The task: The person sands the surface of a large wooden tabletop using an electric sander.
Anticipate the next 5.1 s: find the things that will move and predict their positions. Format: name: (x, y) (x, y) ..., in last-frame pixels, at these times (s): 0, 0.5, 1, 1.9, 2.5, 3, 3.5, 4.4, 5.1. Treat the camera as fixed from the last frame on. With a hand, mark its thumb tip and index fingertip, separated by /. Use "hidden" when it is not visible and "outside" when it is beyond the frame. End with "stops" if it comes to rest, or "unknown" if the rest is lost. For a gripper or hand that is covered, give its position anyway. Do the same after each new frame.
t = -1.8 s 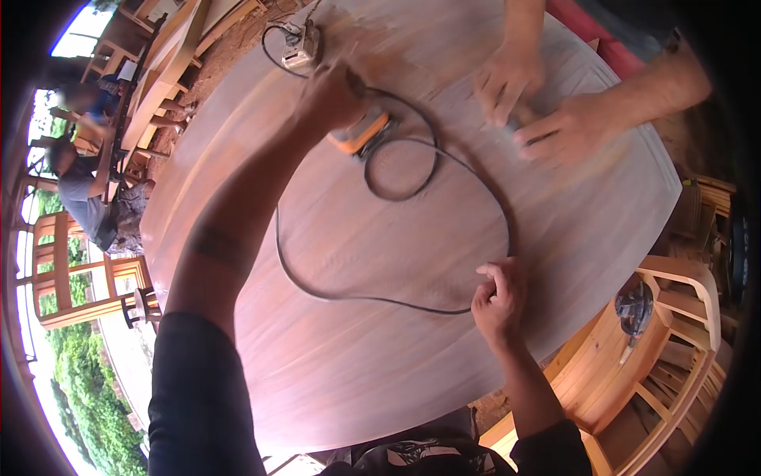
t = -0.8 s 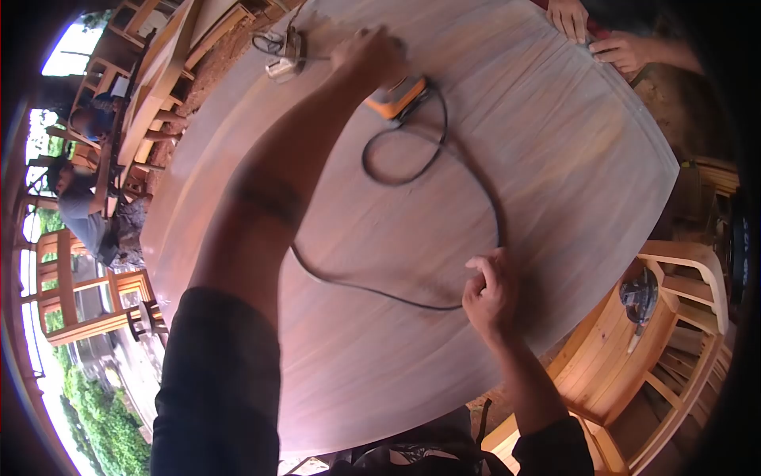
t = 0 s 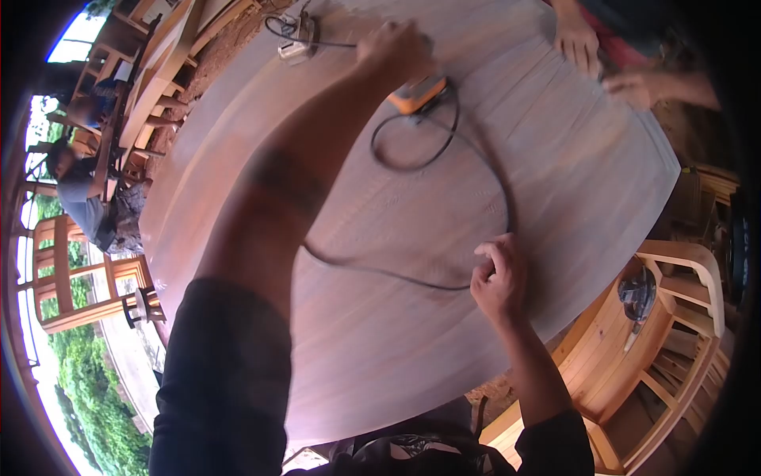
orange and grey electric sander: (416, 87) (296, 205) (366, 121) (203, 321) (309, 173) (260, 205) (195, 299) (306, 181) (184, 357)
left hand: (430, 62)/(416, 34) (288, 189)/(271, 163) (369, 98)/(351, 71) (193, 313)/(178, 306) (302, 142)/(289, 126) (247, 184)/(238, 172) (178, 290)/(165, 287) (303, 149)/(285, 130) (171, 351)/(163, 345)
right hand: (491, 263)/(484, 253) (490, 263)/(479, 253) (499, 261)/(490, 251) (481, 257)/(481, 255) (488, 257)/(489, 256) (488, 254)/(489, 255) (482, 255)/(484, 254) (481, 251)/(478, 248) (307, 393)/(308, 385)

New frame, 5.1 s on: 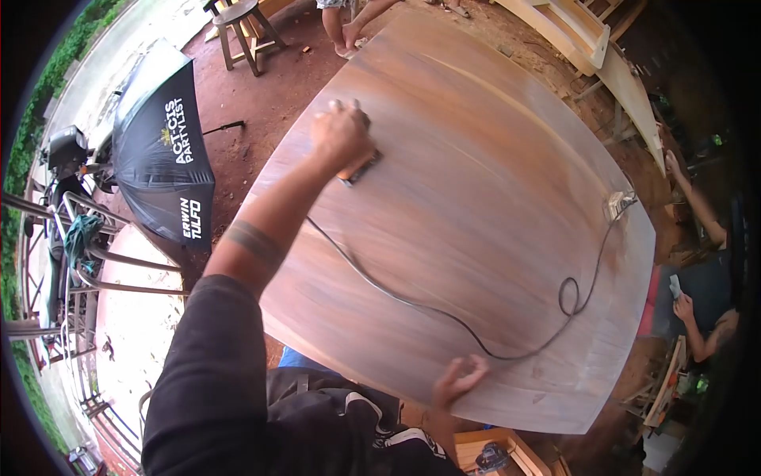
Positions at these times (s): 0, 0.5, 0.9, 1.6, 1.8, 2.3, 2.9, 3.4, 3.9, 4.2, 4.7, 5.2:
orange and grey electric sander: (357, 161) (399, 196) (418, 212) (268, 297) (273, 237) (411, 97) (331, 85) (458, 123) (567, 218) (589, 238) (537, 198) (389, 93)
left hand: (361, 137)/(351, 112) (442, 208)/(437, 181) (450, 221)/(451, 197) (273, 291)/(272, 259) (287, 233)/(280, 188) (429, 91)/(440, 74) (333, 85)/(367, 66) (455, 119)/(487, 119) (580, 229)/(596, 231) (603, 249)/(618, 250) (553, 210)/(573, 215) (384, 91)/(419, 97)
right hand: (461, 359)/(472, 357) (381, 386)/(398, 382) (371, 436)/(385, 434) (349, 413)/(355, 409) (348, 406)/(362, 403) (293, 279)/(324, 296) (348, 276)/(370, 302) (347, 235)/(373, 262) (349, 234)/(372, 266) (349, 234)/(370, 269) (346, 237)/(374, 267) (383, 101)/(409, 119)

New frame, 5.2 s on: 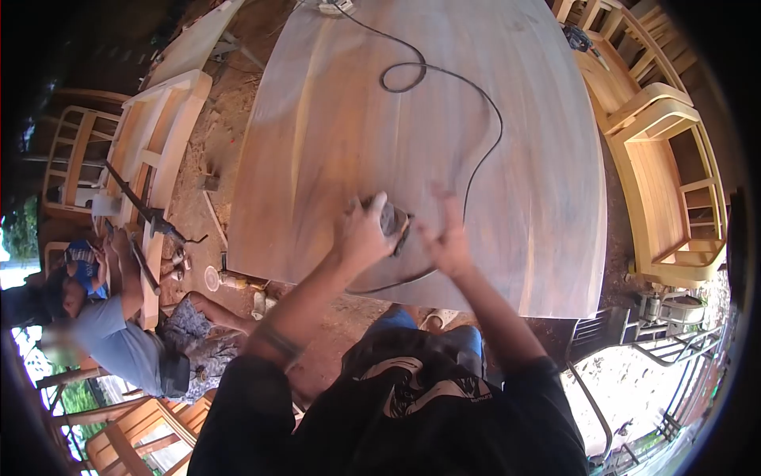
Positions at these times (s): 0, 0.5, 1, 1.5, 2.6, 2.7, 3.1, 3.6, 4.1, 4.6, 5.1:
orange and grey electric sander: (391, 226) (388, 144) (399, 47) hidden (374, 239) (370, 260) (364, 271) (388, 303) (335, 295) (348, 180) (367, 72)
left hand: (391, 231)/(382, 195) (397, 134)/(387, 118) (406, 23)/(402, 18) unknown
right hand: (418, 221)/(433, 186) (365, 116)/(363, 110) (388, 12)/(386, 12) unknown

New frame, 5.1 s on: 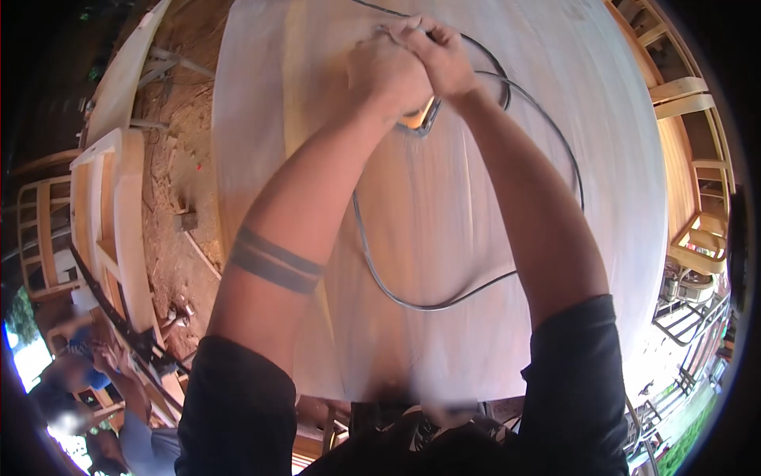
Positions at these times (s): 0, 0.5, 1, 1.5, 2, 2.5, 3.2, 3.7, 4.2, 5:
orange and grey electric sander: (415, 107) (429, 114) (444, 122) (455, 289) (438, 405) (421, 436) (388, 296) (392, 90) (402, 47) (426, 286)

